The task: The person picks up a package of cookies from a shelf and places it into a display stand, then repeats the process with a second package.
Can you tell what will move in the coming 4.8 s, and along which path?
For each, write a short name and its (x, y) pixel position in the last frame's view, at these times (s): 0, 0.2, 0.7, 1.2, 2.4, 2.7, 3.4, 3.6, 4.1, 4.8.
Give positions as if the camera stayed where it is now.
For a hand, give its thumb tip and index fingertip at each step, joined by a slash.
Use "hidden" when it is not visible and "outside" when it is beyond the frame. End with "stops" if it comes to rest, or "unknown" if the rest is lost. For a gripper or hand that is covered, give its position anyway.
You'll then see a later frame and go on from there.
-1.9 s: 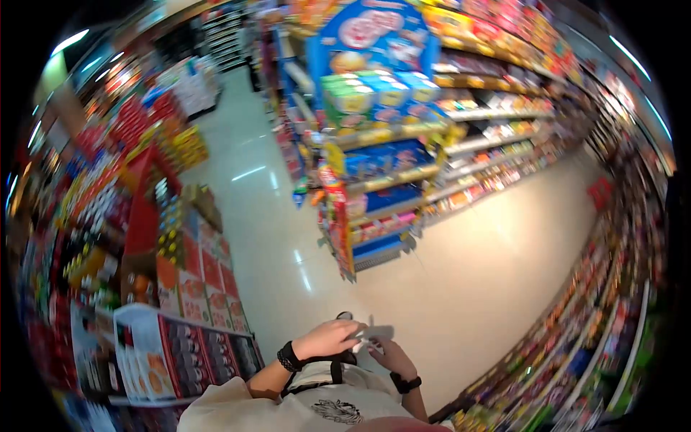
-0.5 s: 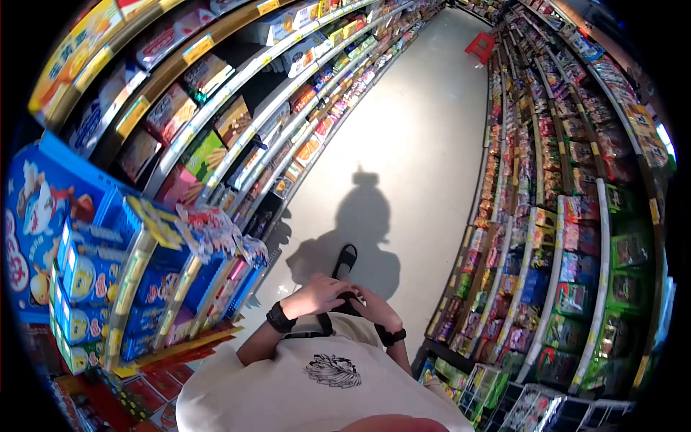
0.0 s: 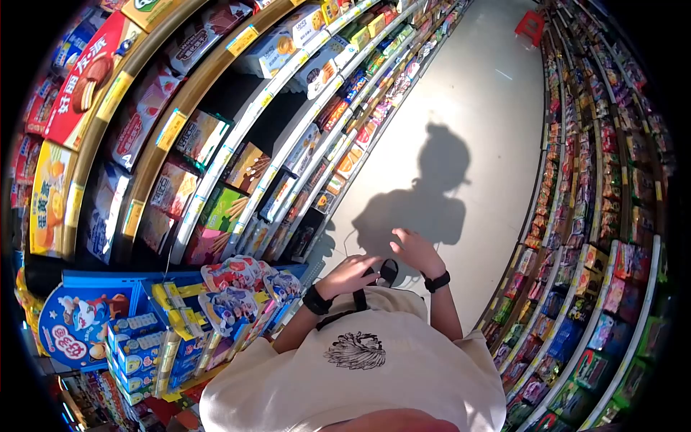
white cookie package with maroon label: (326, 68) (326, 68) (326, 68) (322, 69) (373, 94) (406, 114) (424, 196) (424, 248) (418, 332) (373, 426)
left hand: (377, 274)/(380, 257) (376, 236)/(379, 223) (348, 119)/(346, 113) (308, 83)/(306, 84) (360, 99)/(359, 110) (407, 133)/(404, 134) (439, 227)/(431, 224) (445, 281)/(439, 272) (439, 362)/(436, 347) outside/(387, 431)
right hand: (393, 243)/(395, 231) (391, 217)/(392, 208) (367, 121)/(366, 120) (332, 58)/(332, 54) (376, 75)/(373, 78) (401, 98)/(397, 108) (396, 178)/(403, 186) (391, 233)/(400, 238) (378, 325)/(386, 315) (347, 420)/(350, 410)

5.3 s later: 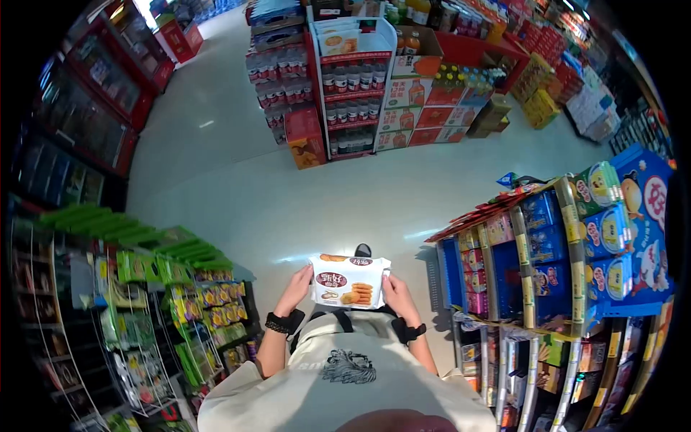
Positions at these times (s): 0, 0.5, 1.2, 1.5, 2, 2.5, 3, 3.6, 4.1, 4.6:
white cookie package with maroon label: (348, 282) (378, 164) (363, 71) (360, 41) (367, 10) (373, 3) (367, 9) (371, 13) (371, 17) (369, 20)
left hand: (310, 264)/(317, 264) (349, 162)/(344, 160) (346, 80)/(338, 74) (349, 51)/(339, 46) (354, 20)/(341, 5) (368, 18)/(351, 9) (374, 30)/(359, 18) (373, 29)/(367, 21) (372, 33)/(371, 22) (380, 42)/(379, 29)
right hand: (384, 274)/(383, 279) (408, 160)/(405, 165) (390, 79)/(389, 85) (389, 50)/(390, 55) (391, 19)/(389, 21) (387, 3)/(385, 5) (364, 8)/(360, 6) (371, 25)/(371, 19) (374, 31)/(374, 30) (385, 56)/(384, 57)

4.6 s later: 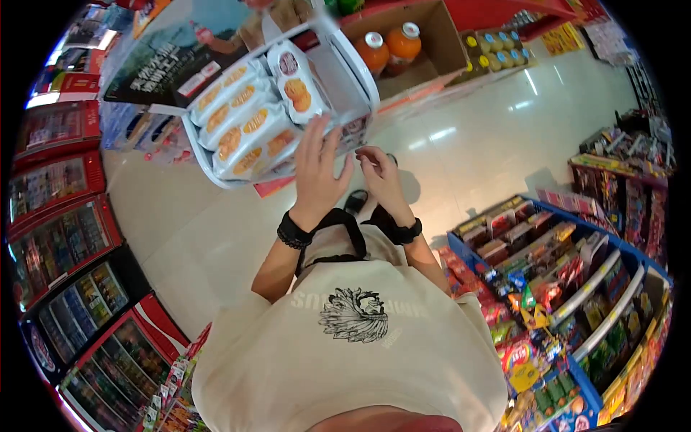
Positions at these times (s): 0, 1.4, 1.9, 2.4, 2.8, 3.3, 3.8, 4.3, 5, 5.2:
white cookie package with maroon label: hidden hidden (522, 396) (522, 396) (522, 396) (522, 396) (517, 400) (512, 405) (472, 420) (460, 425)
left hand: (346, 152)/(333, 120) (398, 412)/(403, 411) (409, 421)/(410, 421) (438, 428)/(440, 429) (463, 421)/(465, 418) (494, 416)/(498, 416) (519, 380)/(519, 376) (518, 396)/(520, 392) (468, 422)/(466, 416) (455, 428)/(453, 422)
right hand: (362, 157)/(360, 147) (404, 400)/(407, 397) (405, 413)/(406, 410) (432, 427)/(433, 424) (449, 420)/(450, 417) (493, 417)/(494, 416) (518, 405)/(519, 404) (513, 403)/(514, 402) (479, 413)/(482, 405) (467, 418)/(468, 411)

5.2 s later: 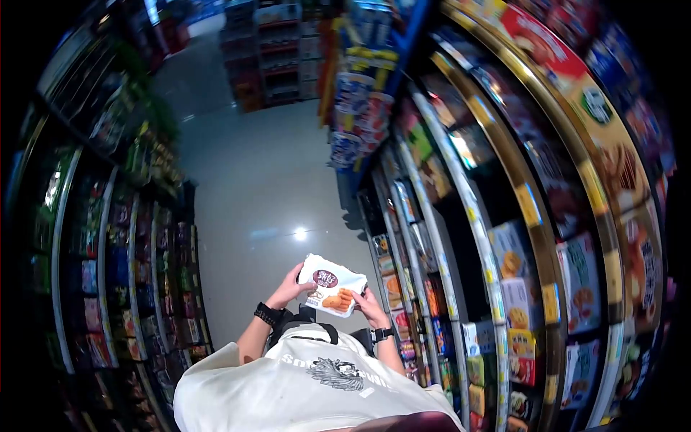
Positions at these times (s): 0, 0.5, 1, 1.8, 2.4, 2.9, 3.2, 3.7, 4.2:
white cookie package with maroon label: (330, 286) (262, 249) (237, 189) (233, 87) (260, 51) (277, 25) (280, 8) outside outside
left hand: (316, 284)/(312, 261) (248, 256)/(239, 238) (229, 207)/(228, 196) (225, 99)/(225, 99) (251, 56)/(252, 57) (269, 30)/(266, 31) (276, 16)/(270, 15) (289, 3)/(283, 1) (293, 6)/(291, 2)
right hand: (352, 289)/(354, 280) (284, 247)/(286, 239) (244, 190)/(243, 178) (246, 88)/(252, 83) (270, 61)/(273, 62) (286, 35)/(288, 36) (283, 22)/(291, 16) (284, 9)/(293, 1) (291, 12)/(297, 7)

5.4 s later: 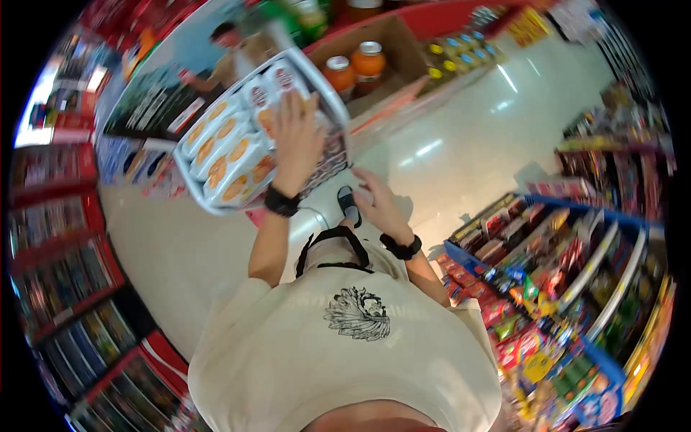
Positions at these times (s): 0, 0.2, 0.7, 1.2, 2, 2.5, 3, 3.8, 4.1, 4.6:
white cookie package with maroon label: hidden hidden hidden hidden (536, 419) hidden hidden (537, 412) (533, 426) outside
left hand: (325, 125)/(316, 95) (377, 201)/(385, 179) (430, 384)/(437, 385) (439, 413)/(441, 414) (466, 417)/(468, 415) (520, 403)/(520, 402) (540, 369)/(543, 366) (541, 389)/(541, 385) (521, 416)/(522, 411) outside
right hand: (358, 190)/(358, 166) (410, 248)/(413, 232) (430, 372)/(439, 369) (433, 400)/(436, 397) (456, 421)/(457, 419) (490, 419)/(490, 416) (512, 409)/(513, 405) (530, 403)/(532, 399) (524, 412)/(529, 401) outside/(501, 429)

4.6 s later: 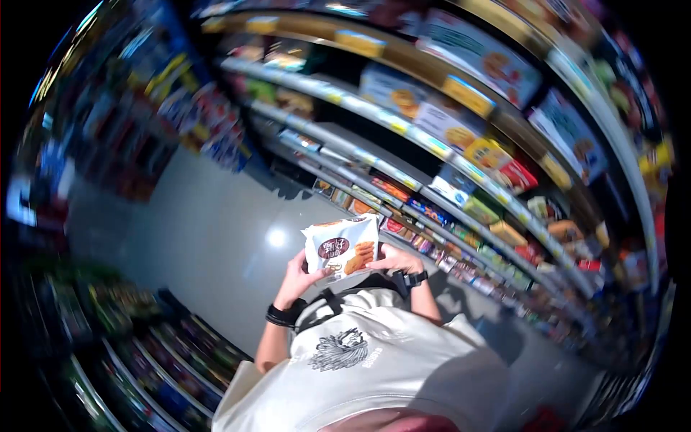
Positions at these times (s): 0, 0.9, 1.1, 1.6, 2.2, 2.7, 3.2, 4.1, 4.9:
white cookie package with maroon label: (342, 248) (123, 253) (105, 236) (106, 203) (86, 160) (93, 125) (93, 111) (88, 93) (90, 86)
left hand: (330, 266)/(323, 246) (167, 281)/(166, 276) (141, 263)/(142, 260) (135, 232)/(137, 231) (105, 179)/(107, 178) (102, 148)/(104, 148) (101, 129)/(102, 130) (96, 105)/(91, 108) (99, 101)/(94, 105)
right hand: (369, 261)/(362, 246) (166, 257)/(168, 253) (146, 243)/(150, 238) (141, 216)/(147, 214) (119, 159)/(121, 159) (123, 132)/(123, 134) (119, 112)/(120, 114) (107, 89)/(107, 88) (108, 91)/(108, 86)

